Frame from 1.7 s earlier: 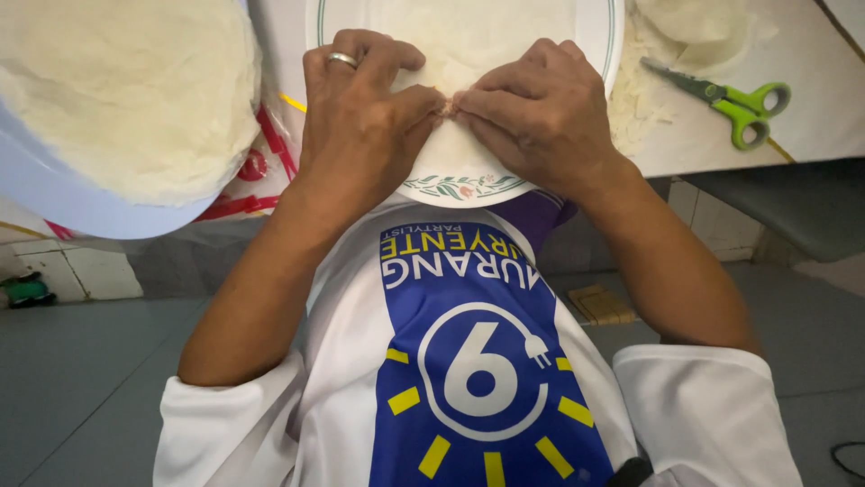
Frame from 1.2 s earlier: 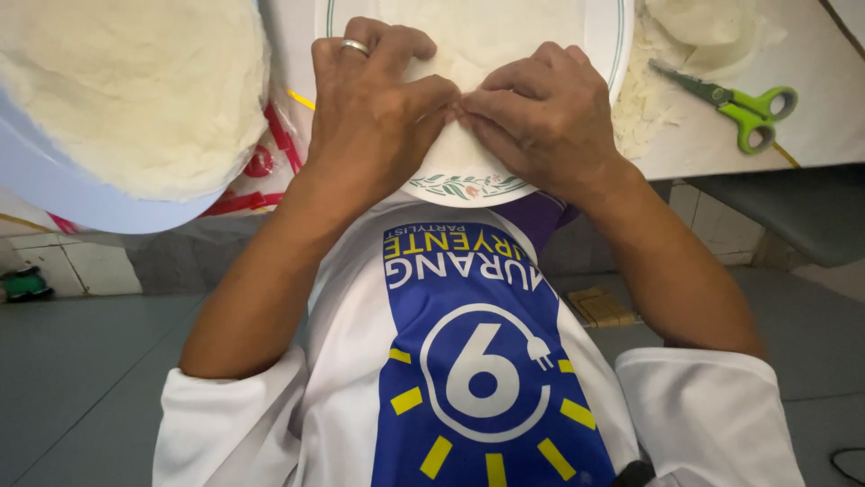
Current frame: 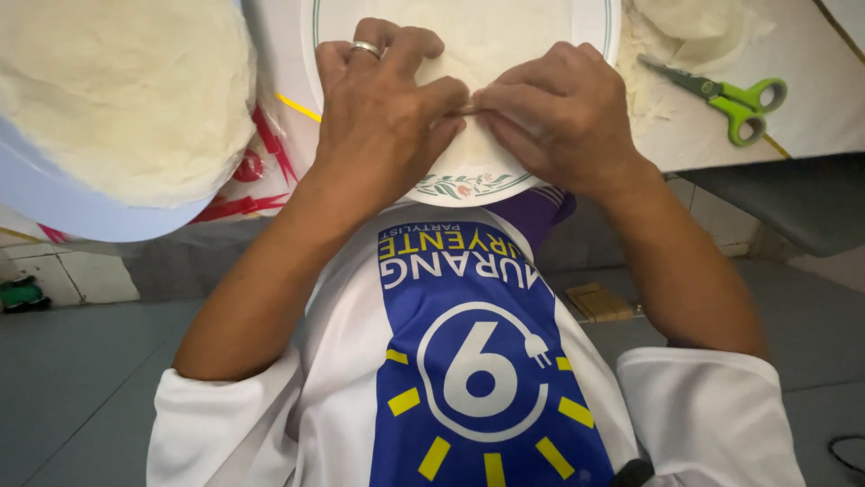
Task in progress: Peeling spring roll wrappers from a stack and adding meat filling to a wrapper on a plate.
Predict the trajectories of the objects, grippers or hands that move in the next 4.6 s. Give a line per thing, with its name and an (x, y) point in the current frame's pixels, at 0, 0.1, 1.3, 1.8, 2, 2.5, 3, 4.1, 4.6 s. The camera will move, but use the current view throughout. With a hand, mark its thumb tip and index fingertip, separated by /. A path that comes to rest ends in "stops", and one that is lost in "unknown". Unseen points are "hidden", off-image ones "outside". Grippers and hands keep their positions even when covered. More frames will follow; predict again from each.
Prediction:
log of pink meat filling: (468, 110) (472, 109) (482, 107) (484, 107) (485, 107) (483, 107) (486, 106) (475, 108) (464, 108)
left hand: (462, 114)/(453, 109) (470, 103)/(453, 113) (482, 114)/(472, 108) (485, 108)/(471, 110) (479, 112)/(471, 109) (478, 115)/(473, 104) (477, 114)/(471, 104) (474, 120)/(467, 106) (459, 133)/(460, 91)
right hand: (482, 105)/(485, 96) (479, 103)/(486, 98) (493, 125)/(499, 78) (490, 104)/(497, 90) (498, 118)/(504, 88) (500, 108)/(502, 104) (512, 111)/(513, 91) (481, 107)/(482, 98) (475, 112)/(476, 98)

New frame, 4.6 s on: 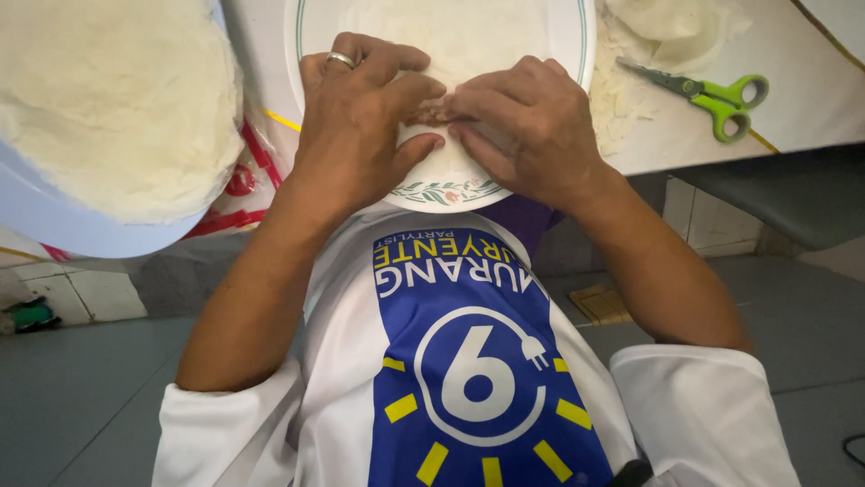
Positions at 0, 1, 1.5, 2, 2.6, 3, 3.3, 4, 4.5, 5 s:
log of pink meat filling: (443, 115) (437, 117) (419, 118) (415, 118) (410, 119) (408, 118) (415, 119) (435, 116) stops
left hand: (441, 140)/(439, 99) (375, 96)/(380, 66) (406, 119)/(393, 109) (383, 128)/(386, 111) (381, 128)/(388, 116) (391, 121)/(392, 124) (387, 128)/(392, 121) (391, 127)/(398, 126) (396, 134)/(401, 108) (418, 116)/(417, 117)
right hand: (455, 118)/(453, 105) (456, 122)/(456, 106) (426, 117)/(431, 105) (393, 120)/(406, 119) (410, 130)/(404, 101) (408, 116)/(407, 107) (410, 123)/(408, 101) (433, 130)/(438, 87) (449, 118)/(453, 114) (441, 124)/(445, 106)

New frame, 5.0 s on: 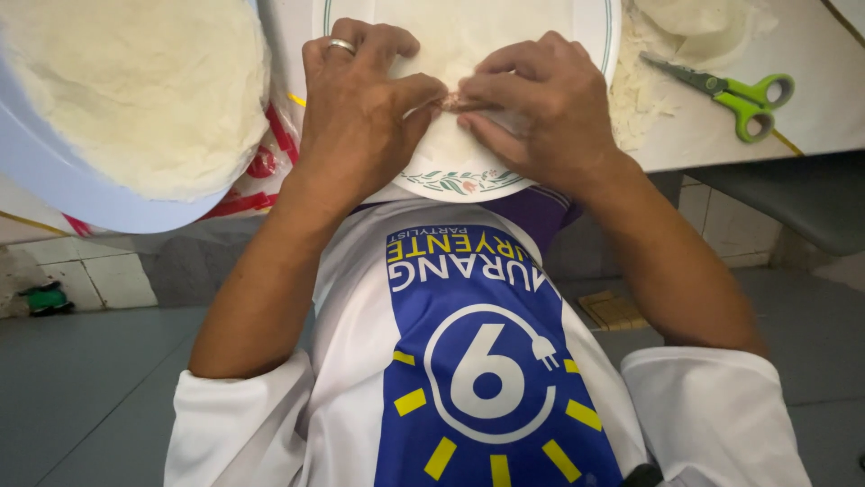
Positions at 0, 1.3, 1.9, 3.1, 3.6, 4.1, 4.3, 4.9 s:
log of pink meat filling: (456, 101) (475, 100) (472, 101) (462, 103) stops
left hand: (440, 101)/(440, 102) (439, 122)/(437, 92) (439, 126)/(436, 94) (395, 125)/(427, 95) (398, 106)/(407, 94) (408, 109)/(415, 108) (408, 111)/(418, 109) (400, 119)/(416, 105)
right hand: (462, 110)/(468, 90) (522, 93)/(521, 87) (528, 99)/(526, 80) (476, 116)/(479, 76) (539, 86)/(532, 58) (504, 99)/(501, 77) (502, 97)/(499, 88) (488, 156)/(492, 123)

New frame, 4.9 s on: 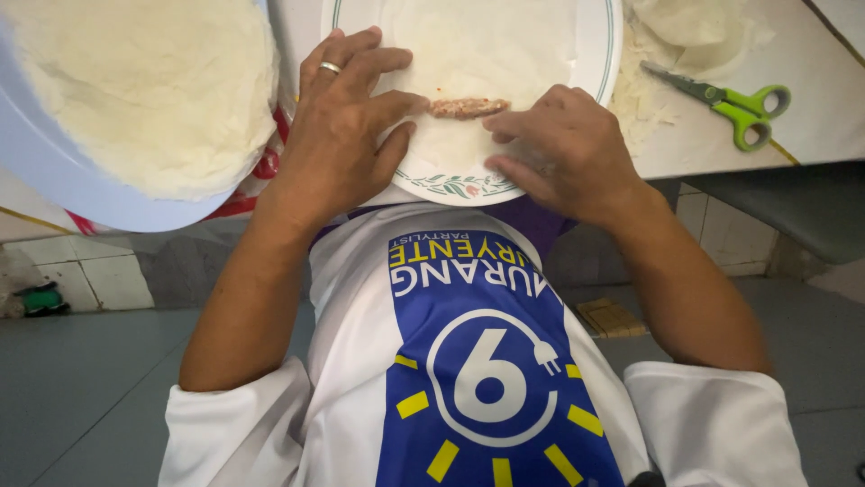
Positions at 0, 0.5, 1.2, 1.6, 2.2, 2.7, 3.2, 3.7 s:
left hand: (405, 123)/(421, 109) (441, 177)/(430, 136) (457, 108)/(470, 114) (449, 117)/(460, 120) (445, 110)/(460, 69) (441, 100)/(458, 61) (450, 90)/(462, 89) (453, 102)/(449, 115)
right hand: (491, 160)/(495, 127) (494, 141)/(496, 118) (496, 139)/(504, 101) (508, 131)/(499, 97) (497, 98)/(507, 91) (479, 124)/(488, 112) (477, 110)/(478, 98) (478, 111)/(481, 99)

